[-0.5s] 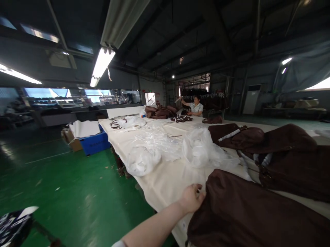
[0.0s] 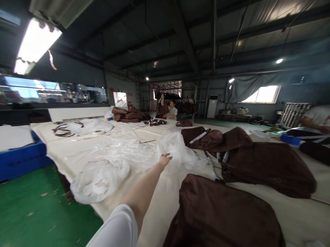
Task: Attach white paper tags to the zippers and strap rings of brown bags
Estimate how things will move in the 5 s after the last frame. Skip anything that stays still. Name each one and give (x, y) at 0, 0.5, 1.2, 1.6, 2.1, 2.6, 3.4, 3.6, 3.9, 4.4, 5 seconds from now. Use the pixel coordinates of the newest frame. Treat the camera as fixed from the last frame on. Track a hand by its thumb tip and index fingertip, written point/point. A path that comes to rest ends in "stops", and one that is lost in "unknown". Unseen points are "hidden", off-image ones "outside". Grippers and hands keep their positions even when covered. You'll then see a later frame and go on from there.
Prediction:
brown leather shoulder bag: (224, 216) (232, 232) outside (240, 244) (225, 232) (220, 233) (224, 234) (222, 235) (219, 231) (217, 228) (223, 229)
white paper strip: hidden (179, 232) outside outside outside outside outside outside outside outside outside
left hand: (173, 153)/(171, 152) outside outside outside outside outside outside outside outside outside outside

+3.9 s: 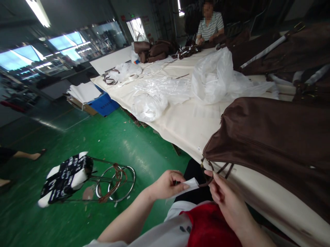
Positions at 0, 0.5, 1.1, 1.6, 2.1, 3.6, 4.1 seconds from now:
brown leather shoulder bag: (276, 143) (274, 140) (283, 142) (291, 144) (290, 144) (284, 145) (282, 144)
white paper strip: (183, 189) (182, 188) (190, 185) (199, 179) (199, 163) (198, 162) (196, 162)
left hand: (191, 188)/(186, 193) (189, 182)/(180, 193) (196, 177)/(192, 188) (203, 175)/(204, 179) (196, 167)/(199, 164) (199, 159)/(198, 172) (197, 159)/(197, 172)
right hand: (211, 174)/(206, 173) (200, 171)/(199, 175) (206, 167)/(205, 172) (210, 172)/(210, 163) (209, 164)/(206, 165) (205, 160)/(202, 164) (200, 162)/(198, 166)

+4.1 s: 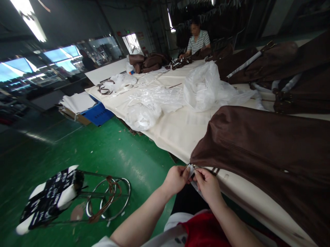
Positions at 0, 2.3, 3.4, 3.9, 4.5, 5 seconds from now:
brown leather shoulder bag: (266, 148) (261, 148) hidden (250, 159) (268, 153) (251, 146)
white paper strip: (191, 170) (179, 204) hidden (190, 172) (180, 195) (175, 201)
piece of clear tape: hidden hidden hidden outside (205, 187) hidden
left hand: (191, 167)/(192, 181) (195, 178)/(193, 185) unknown
right hand: (194, 170)/(193, 174) (193, 173)/(193, 181) unknown

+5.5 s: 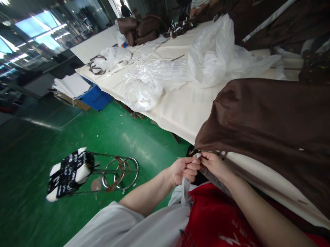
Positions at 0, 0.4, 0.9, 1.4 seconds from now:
brown leather shoulder bag: (271, 125) (273, 127) (280, 129) (284, 132)
white paper strip: (186, 184) (197, 159) (173, 165) (190, 181)
left hand: (198, 159)/(194, 163) (200, 160)/(200, 169) (192, 166)/(195, 161) (200, 156)/(197, 161)
right hand: (195, 158)/(193, 161) (199, 159)/(201, 164) (199, 159)/(204, 169) (200, 160)/(200, 165)

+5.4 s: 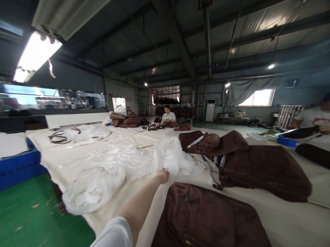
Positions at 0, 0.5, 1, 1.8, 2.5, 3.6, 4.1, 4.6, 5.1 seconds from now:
white paper strip: hidden hidden (153, 240) outside hidden outside outside outside outside
left hand: (172, 176)/(170, 173) (156, 186)/(155, 188) (144, 237)/(135, 242) outside outside outside outside outside outside

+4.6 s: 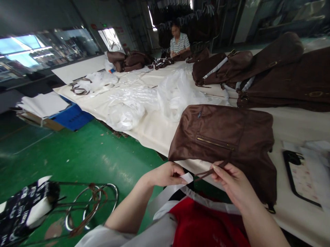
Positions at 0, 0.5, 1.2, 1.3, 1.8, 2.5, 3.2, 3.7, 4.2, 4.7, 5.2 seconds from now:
white paper strip: (168, 194) (173, 193) (184, 181) (186, 180) (188, 175) (203, 165) (209, 163) (212, 155) (190, 160) (189, 162) (198, 175)
left hand: (188, 185)/(182, 186) (192, 185)/(188, 186) (205, 177)/(194, 180) (207, 174)/(192, 177) (214, 159)/(201, 166) (230, 151)/(220, 157) (233, 149)/(228, 153) (228, 150)/(223, 152) (226, 156)/(224, 156) (225, 152)/(224, 152) (222, 156)/(223, 161)
right hand: (214, 168)/(213, 167) (214, 170)/(213, 168) (216, 165)/(210, 164) (224, 160)/(216, 161) (218, 159)/(218, 165) (234, 162)/(236, 152) (237, 161)/(235, 154) (228, 150)/(227, 154) (228, 150)/(228, 156) (232, 150)/(228, 157) (230, 155)/(224, 156)

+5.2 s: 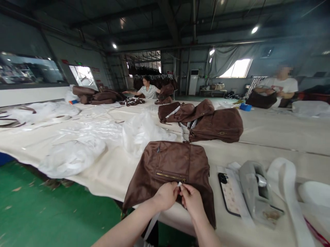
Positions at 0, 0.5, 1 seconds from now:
white paper strip: (155, 220) (158, 212) (157, 214)
right hand: (180, 186)/(178, 189) (286, 209)/(282, 208) (284, 213)/(284, 214)

